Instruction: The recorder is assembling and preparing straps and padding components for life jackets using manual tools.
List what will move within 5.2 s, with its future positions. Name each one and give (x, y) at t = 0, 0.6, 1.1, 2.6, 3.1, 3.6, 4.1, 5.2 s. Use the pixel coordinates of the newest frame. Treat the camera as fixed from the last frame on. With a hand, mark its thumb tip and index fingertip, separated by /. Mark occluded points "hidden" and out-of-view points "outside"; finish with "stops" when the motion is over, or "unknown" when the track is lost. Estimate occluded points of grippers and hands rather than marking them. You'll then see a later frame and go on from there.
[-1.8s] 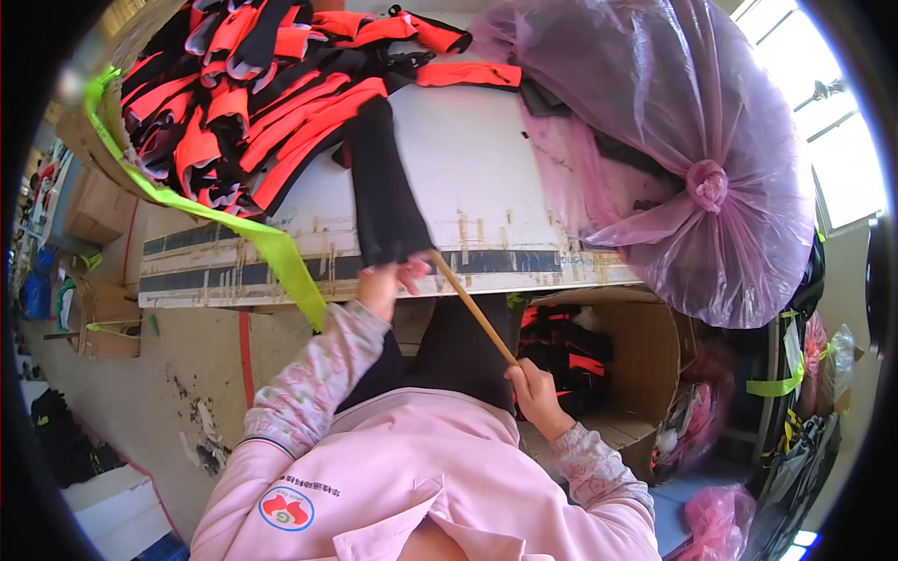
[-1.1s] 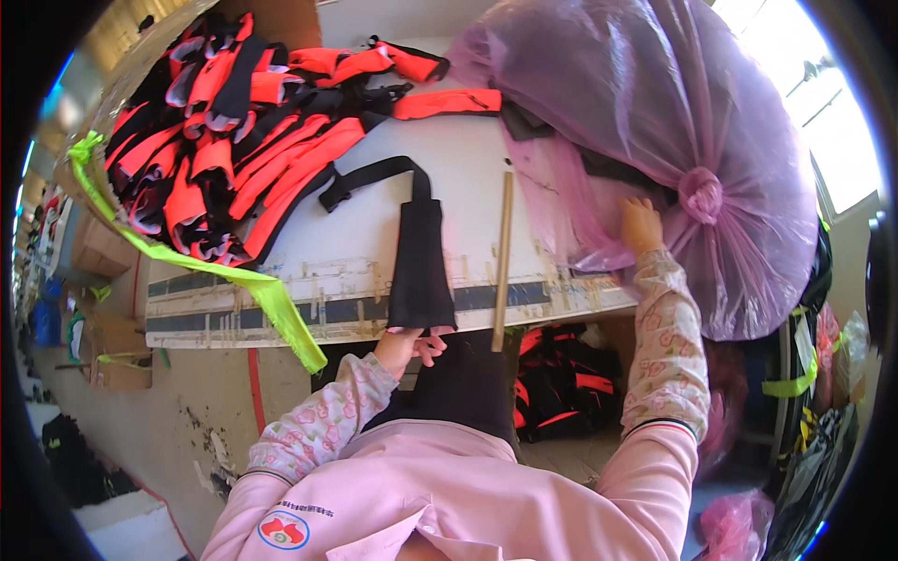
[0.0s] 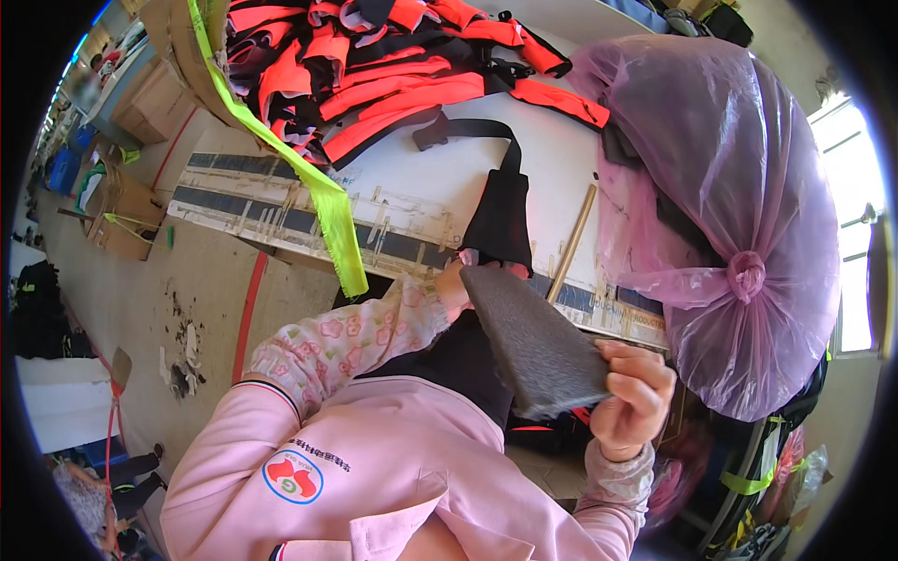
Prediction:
orange and black shoulder strap: (501, 222) (515, 229) (506, 241) (493, 246) (487, 238) (484, 239) (485, 234) (495, 236)
gray foam pad: (536, 344) (488, 302) hidden hidden hidden hidden hidden hidden
left hand: (497, 278)/(501, 278) (507, 285)/(512, 281) (502, 311)/(510, 312) (475, 318)/(475, 312) (476, 294)/(483, 311) (470, 307)/(471, 321) (457, 283)/(465, 298) (481, 219)/(512, 219)
right hand: (613, 377)/(615, 379) (513, 321)/(510, 287) (503, 320)/(507, 318) (459, 308)/(462, 304) (507, 299)/(502, 281) (475, 314)/(471, 284) (474, 315)/(472, 285) (526, 304)/(527, 277)

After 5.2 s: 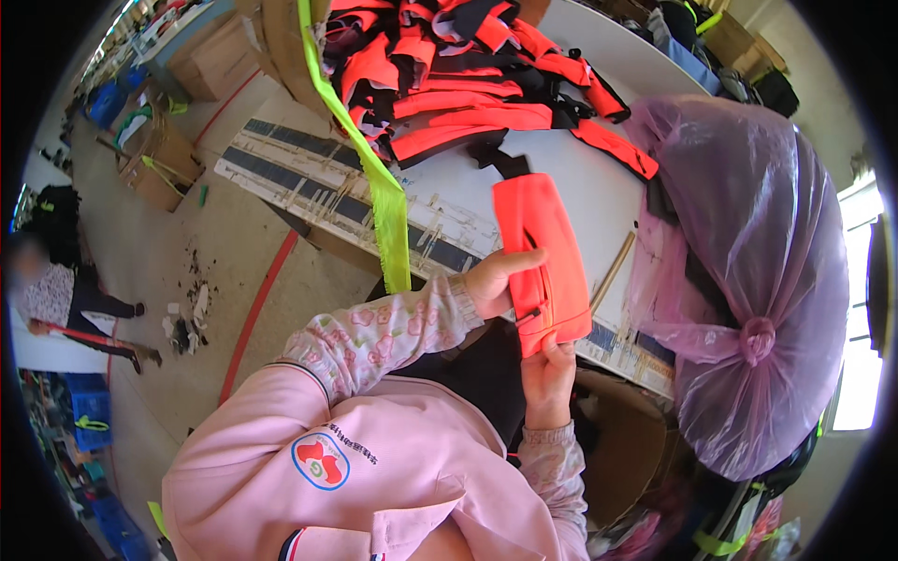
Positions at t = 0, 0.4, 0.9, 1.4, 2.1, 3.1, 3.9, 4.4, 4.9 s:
wooden stick: (612, 273) (604, 287) (576, 337) (551, 333) (551, 353) (602, 386) (635, 329) (634, 302) (630, 300)
orange and black shoulder strap: (542, 262) (552, 249) (525, 184) (533, 211) (557, 260) (538, 251) (529, 388) (519, 452) (519, 452)
orange and black shoulder strap: (456, 137) (456, 137) (456, 137) (456, 137) (456, 137) (456, 137) (456, 137) (538, 247) (530, 278)
left hand: (536, 244)/(561, 249) (565, 244)/(569, 237) (516, 143)/(528, 146) (535, 181)/(542, 182) (571, 260)/(571, 247) (552, 268)/(564, 237) (492, 182)/(493, 158) (510, 268)/(516, 259) (497, 341)/(515, 315)
right hand: (558, 330)/(561, 305) (572, 344)/(592, 339) (578, 411)/(570, 402) (571, 401)/(577, 399) (547, 361)/(553, 355) (594, 444)/(593, 447) (637, 404)/(640, 402) (599, 327)/(619, 308) (525, 345)/(540, 306)

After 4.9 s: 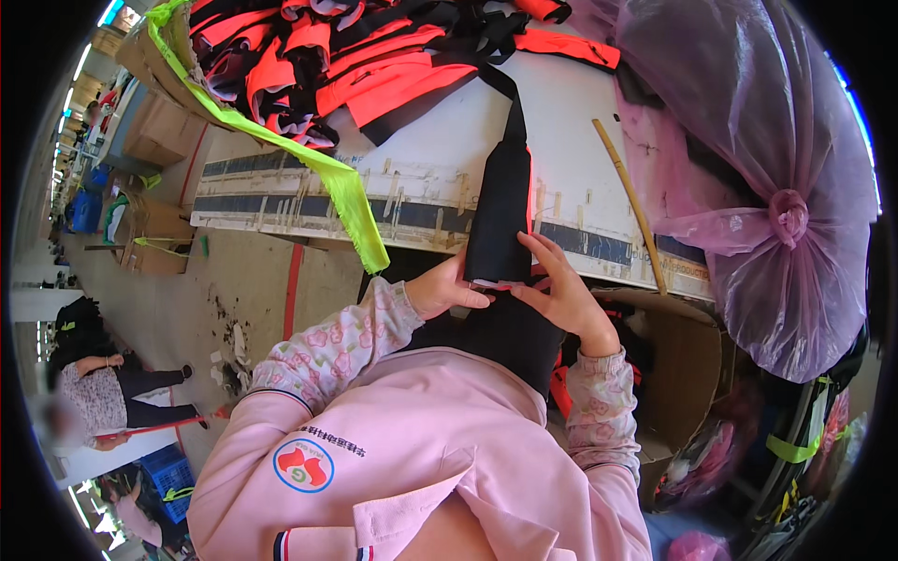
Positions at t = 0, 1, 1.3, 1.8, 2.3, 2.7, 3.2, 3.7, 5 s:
wooden stick: (633, 203) (633, 203) (633, 203) (633, 203) (633, 203) (633, 203) (633, 203) (633, 203) (561, 344)
orange and black shoulder strap: (502, 213) (495, 205) (493, 207) (486, 209) (484, 207) (483, 208) (494, 210) (502, 216) (506, 212)
left hand: (491, 291)/(506, 256) (476, 266)/(474, 252) (481, 267)/(490, 272) (483, 258)/(497, 266) (483, 257)/(496, 263) (482, 250)/(501, 261) (493, 264)/(501, 266) (497, 264)/(513, 273) (505, 261)/(523, 273)
right hand: (524, 286)/(529, 238) (508, 273)/(515, 235) (513, 274)/(514, 236) (508, 275)/(507, 239) (510, 273)/(507, 240) (503, 276)/(506, 244) (449, 205)/(486, 157) (475, 210)/(501, 168) (615, 402)/(609, 413)

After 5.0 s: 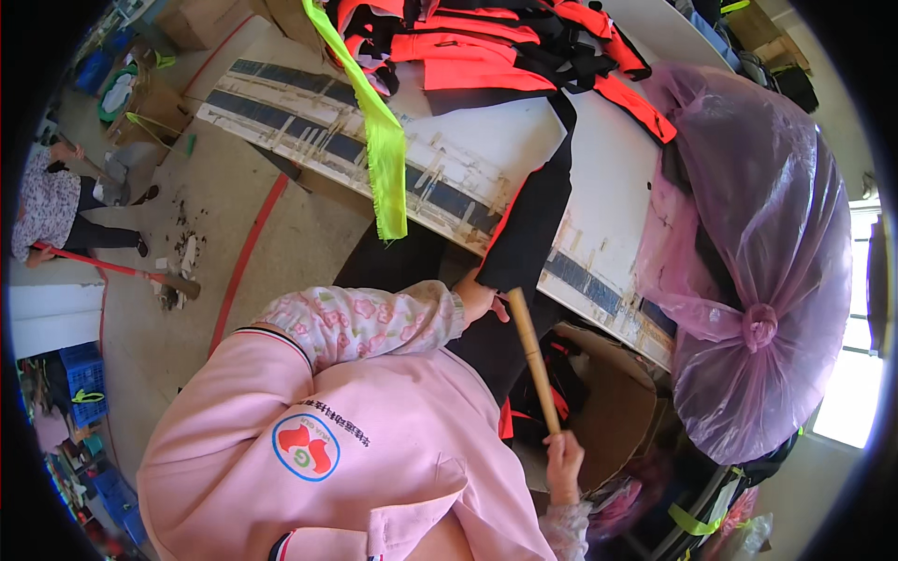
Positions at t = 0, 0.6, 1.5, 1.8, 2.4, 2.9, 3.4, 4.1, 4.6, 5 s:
wooden stick: (535, 365) (515, 304) (528, 341) (518, 312) (513, 354) (520, 310) (530, 322) (608, 302) (635, 249) (635, 249)
orange and black shoulder strap: (528, 227) (524, 228) (532, 235) (537, 235) (533, 233) (525, 232) (534, 230) (509, 166) (524, 203) (512, 212)
left hand: (512, 272)/(522, 288) (506, 296)/(514, 302) (517, 290)/(523, 305) (514, 289)/(520, 299) (510, 288)/(517, 302) (508, 301)/(514, 304) (515, 290)/(521, 297) (495, 227)/(503, 246) (504, 255)/(506, 271) (498, 267)/(496, 287)
right hand: (564, 430)/(555, 439) (519, 322)/(506, 343) (519, 389)/(502, 398) (515, 321)/(499, 329) (510, 420)/(508, 429) (516, 323)/(512, 340) (540, 334)/(530, 353) (610, 397)/(594, 399) (672, 246)/(671, 245) (676, 194)/(684, 173)

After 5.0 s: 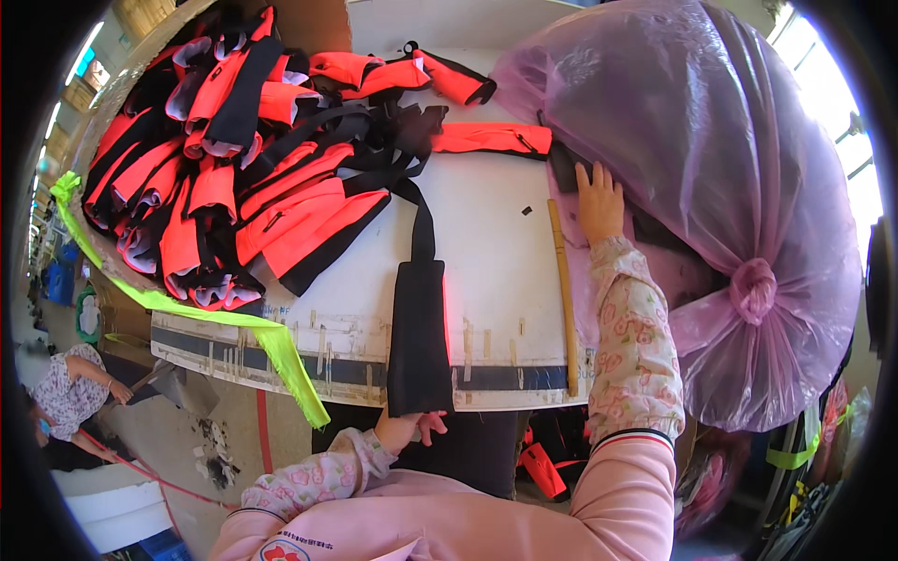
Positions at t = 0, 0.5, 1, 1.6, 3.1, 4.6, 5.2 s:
orange and black shoulder strap: (420, 337) (421, 340) (421, 328) (422, 321) (449, 339) (447, 324) (429, 349)
gray foam pad: hidden (585, 194) (627, 269) (562, 378) hidden hidden hidden
bunch of gray foam pads: (567, 165) (575, 173) (601, 237) stops
left hand: (428, 398)/(440, 412) (429, 399)/(442, 414) (429, 388)/(441, 397) (437, 374)/(453, 381) (466, 401)/(477, 394) (487, 397)/(488, 409) (439, 399)/(451, 399)
right hand: (588, 194)/(584, 166) (609, 215)/(604, 189) (621, 309)/(615, 287) (629, 429)/(620, 412) (473, 420)/(474, 404) (400, 456)/(414, 458) (426, 431)/(438, 426)

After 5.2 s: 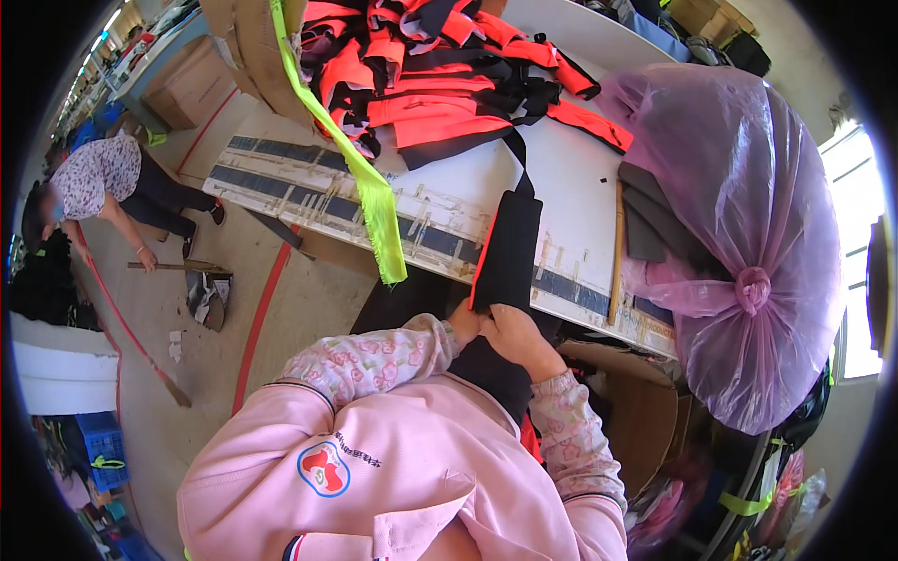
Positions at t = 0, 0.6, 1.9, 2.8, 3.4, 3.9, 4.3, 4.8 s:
orange and black shoulder strap: (508, 252) (506, 249) (513, 250) (500, 251) (489, 241) (564, 252) (564, 265) (550, 189)
left hand: (495, 303)/(505, 308) (491, 305)/(495, 316) (505, 297)/(510, 295) (484, 302)/(487, 306) (475, 293)/(478, 296) (495, 233)/(521, 256) (575, 242)/(581, 229) (559, 161)/(559, 148)
right hand: (484, 321)/(492, 324) (475, 295)/(476, 298) (481, 311)/(495, 272) (480, 245)/(505, 211) (478, 290)/(496, 249) (574, 307)/(581, 292) (545, 339)/(544, 323) (616, 302)/(623, 298)

